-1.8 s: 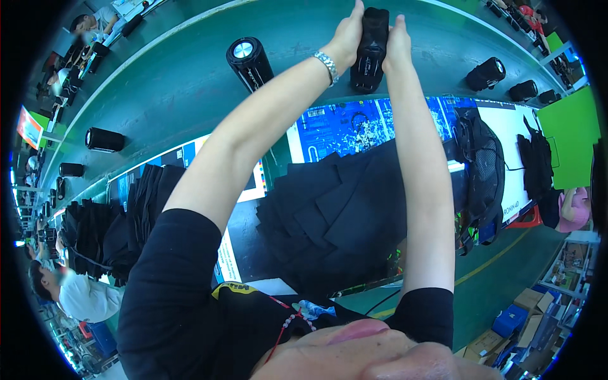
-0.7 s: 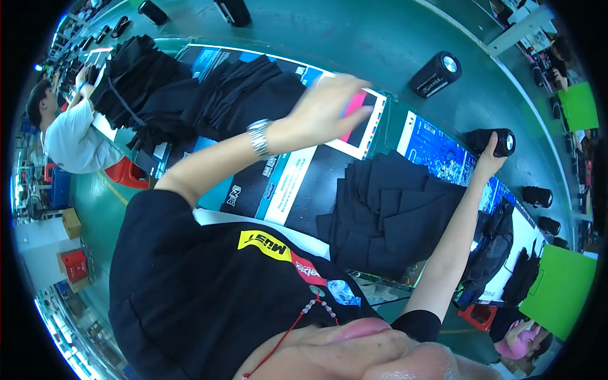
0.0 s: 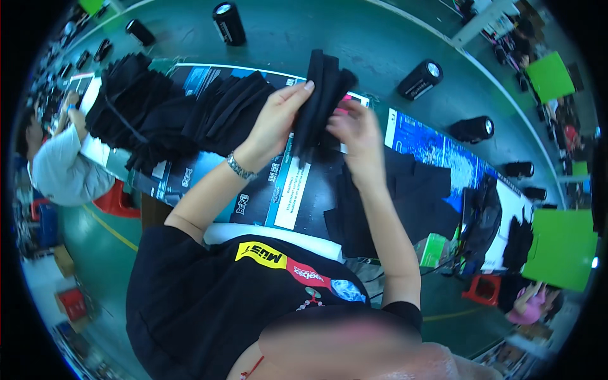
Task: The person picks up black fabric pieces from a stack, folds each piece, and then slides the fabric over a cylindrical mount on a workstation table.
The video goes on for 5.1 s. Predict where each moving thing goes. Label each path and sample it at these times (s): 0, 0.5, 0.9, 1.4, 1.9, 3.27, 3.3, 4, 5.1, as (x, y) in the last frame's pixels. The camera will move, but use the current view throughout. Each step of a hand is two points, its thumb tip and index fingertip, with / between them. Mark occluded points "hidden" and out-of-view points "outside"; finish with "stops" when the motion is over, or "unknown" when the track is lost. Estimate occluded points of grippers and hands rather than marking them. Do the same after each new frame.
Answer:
black cylindrical speaker: (420, 80) (420, 80) (420, 80) (420, 80) (420, 80) (430, 86) (432, 88) (429, 65) (453, 94)
black fabric sleeve: hidden (276, 98) (348, 103) (411, 142) (455, 92) (422, 93) (425, 95) (421, 66) (443, 92)
black fabric sleeves: (321, 100) (374, 151) (368, 148) (448, 147) (460, 109) (428, 125) (429, 127) (430, 122) (433, 127)
left hand: (305, 84)/(318, 87) (272, 79)/(283, 81) (339, 93)/(351, 89) (406, 117)/(411, 126) (443, 73)/(439, 74) (415, 75)/(414, 74) (416, 77)/(415, 74) (379, 40)/(417, 44) (452, 73)/(444, 69)
right hand: (340, 115)/(347, 102) (386, 125)/(377, 109) (363, 119)/(367, 113) (430, 133)/(432, 127) (468, 93)/(470, 92) (433, 96)/(434, 99) (433, 99)/(435, 101) (436, 87)/(439, 87) (437, 89)/(438, 86)

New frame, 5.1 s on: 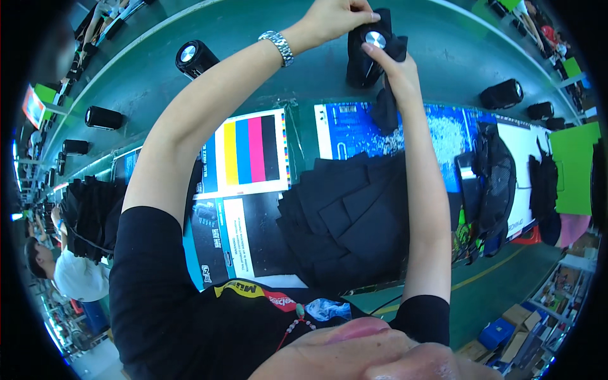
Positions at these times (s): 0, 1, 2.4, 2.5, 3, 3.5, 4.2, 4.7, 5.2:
black cylindrical speaker: (367, 55) (405, 53) (409, 77) stops
black fabric sleeve: (367, 52) (407, 41) (406, 80) stops
black fabric sleeve: hidden hidden hidden hidden (215, 151) (258, 161) (321, 104) (327, 24) (295, 57)
black fabric sleeves: (386, 100) (424, 43) (378, 113) (317, 130) (303, 143) (271, 215) (367, 76) (360, 38) (332, 65)
left hand: (378, 17)/(368, 17) (376, 6)/(403, 24) (285, 96)/(298, 90) (274, 117)/(282, 106) (196, 138)/(210, 128) (234, 135)/(216, 135) (289, 85)/(297, 79) (305, 17)/(308, 21) (271, 61)/(279, 65)
right hand: (368, 48)/(372, 42) (414, 19)/(414, 23) (394, 58)/(376, 55) (320, 80)/(301, 76) (311, 110)/(294, 114) (256, 145)/(253, 127) (348, 71)/(353, 61) (347, 13)/(353, 10) (314, 46)/(327, 48)

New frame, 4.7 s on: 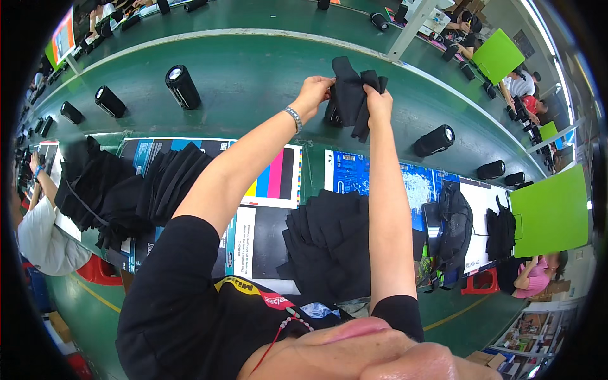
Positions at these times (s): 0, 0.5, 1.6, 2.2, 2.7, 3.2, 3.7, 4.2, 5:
black cylindrical speaker: (336, 106) (336, 106) (345, 122) (326, 94) (333, 104) (339, 108) (348, 112) (359, 116) (370, 120)
black fabric sleeve: (347, 88) (319, 106) (338, 124) (324, 89) (325, 101) (337, 106) (358, 107) (372, 115) (385, 110)
black fabric sleeves: (367, 104) (341, 121) (360, 140) (349, 144) (337, 124) (368, 147) (358, 135) (364, 137) (380, 138)
left hand: (333, 78)/(333, 82) (299, 105)/(304, 110) (333, 105)/(326, 105) (289, 74)/(319, 66) (310, 73)/(319, 75) (345, 88)/(332, 94) (353, 88)/(347, 83) (366, 94)/(356, 93) (382, 97)/(374, 92)
right hand: (364, 84)/(368, 81) (333, 103)/(340, 106) (355, 130)/(357, 128) (358, 115)/(343, 117) (331, 118)/(350, 98) (377, 129)/(374, 120) (343, 101)/(347, 102) (350, 105)/(357, 109) (365, 113)/(379, 101)

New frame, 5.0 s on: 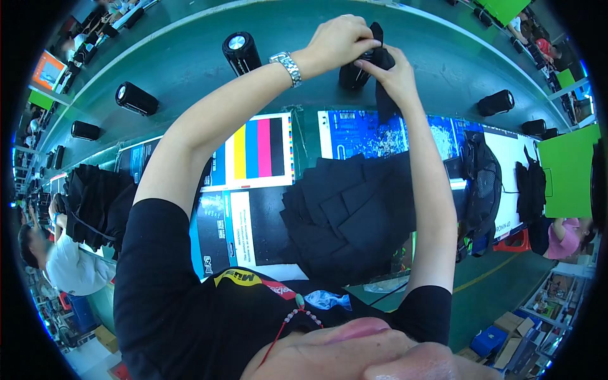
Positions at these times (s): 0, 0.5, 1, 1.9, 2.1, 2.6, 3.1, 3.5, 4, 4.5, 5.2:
black cylindrical speaker: (356, 71) (374, 61) (394, 58) (398, 77) stops
black cylindrical speaker: (241, 53) (241, 53) (241, 53) (241, 53) (241, 53) (241, 53) (241, 53) (241, 53) (241, 53) (241, 53) (336, 66)
black fabric sleeve: (367, 55) (382, 47) (399, 44) (396, 80) stops
black fabric sleeve: hidden hidden hidden hidden hidden (256, 114) (283, 121) (306, 133) (340, 81) (345, 39) (355, 66)
black fabric sleeves: (385, 90) (387, 90) (408, 69) (450, 102) (359, 121) (315, 155) (323, 133) (331, 130) (381, 107) (369, 72) (377, 101)
left hand: (376, 42)/(367, 37) (388, 32)/(378, 30) (372, 15)/(389, 31) (342, 57)/(350, 65) (331, 99)/(335, 96) (245, 109)/(250, 105) (253, 107)/(266, 107) (305, 117)/(310, 113) (324, 69)/(332, 70) (328, 27)/(333, 31) (349, 40)/(356, 50)
right hand: (362, 64)/(377, 48) (368, 59)/(381, 50) (411, 40)/(408, 41) (480, 81)/(458, 80) (394, 73)/(367, 78) (311, 115)/(314, 114) (299, 116)/(309, 107) (309, 126)/(315, 107) (367, 70)/(366, 66) (363, 27)/(365, 35) (366, 57)/(372, 67)

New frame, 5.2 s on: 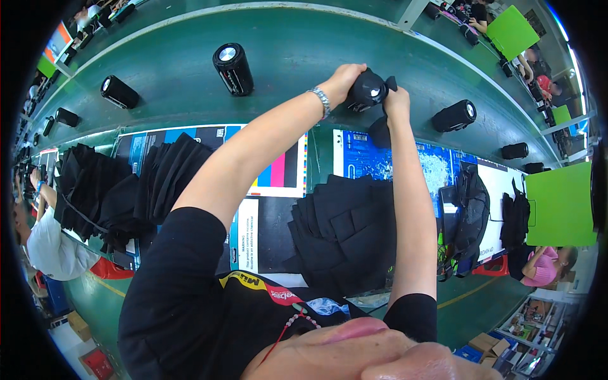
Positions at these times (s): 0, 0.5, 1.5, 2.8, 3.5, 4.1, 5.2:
black cylindrical speaker: (366, 91) (375, 89) (396, 93) (413, 101) (407, 97) (431, 110) (431, 110)
black fabric sleeve: (367, 87) (371, 96) (390, 84) (407, 90) (401, 99) (428, 112) (428, 112)
black fabric sleeves: (382, 123) (383, 128) (399, 105) (421, 150) (400, 120) (374, 143) (354, 144)
left hand: (366, 62)/(371, 73) (362, 77)/(363, 71) (364, 49)/(368, 51) (413, 75)/(410, 70) (387, 71)/(396, 83) (378, 117)/(379, 115) (330, 117)/(340, 122)
right hand: (378, 81)/(381, 91) (385, 91)/(387, 94) (385, 101)/(402, 69) (408, 124)/(416, 108) (416, 87)/(406, 82) (419, 96)/(388, 94) (386, 124)/(372, 111)

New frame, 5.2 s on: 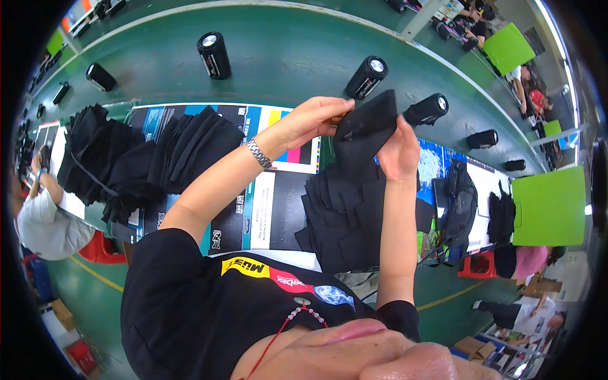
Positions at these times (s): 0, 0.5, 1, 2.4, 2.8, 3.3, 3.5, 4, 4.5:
black cylindrical speaker: (366, 78) (366, 78) (366, 78) (421, 89) (428, 94) (421, 100) (433, 110) (387, 70) (398, 67)
black fabric sleeves: (366, 130) (378, 77) (378, 90) (387, 91) (370, 90) (365, 94) (370, 102) (355, 77) (371, 80)
left hand: (349, 104)/(355, 110) (367, 55)/(363, 56) (370, 75)/(370, 81) (401, 60)/(406, 71) (374, 46)/(385, 74) (357, 47)/(374, 74) (356, 58)/(383, 85) (327, 51)/(361, 60) (360, 62)/(366, 65)
right hand: (394, 115)/(383, 104) (396, 66)/(399, 61) (390, 78)/(389, 88) (402, 94)/(395, 99) (382, 87)/(379, 89) (369, 91)/(382, 89) (402, 97)/(384, 96) (385, 91)/(372, 96) (378, 91)/(384, 67)

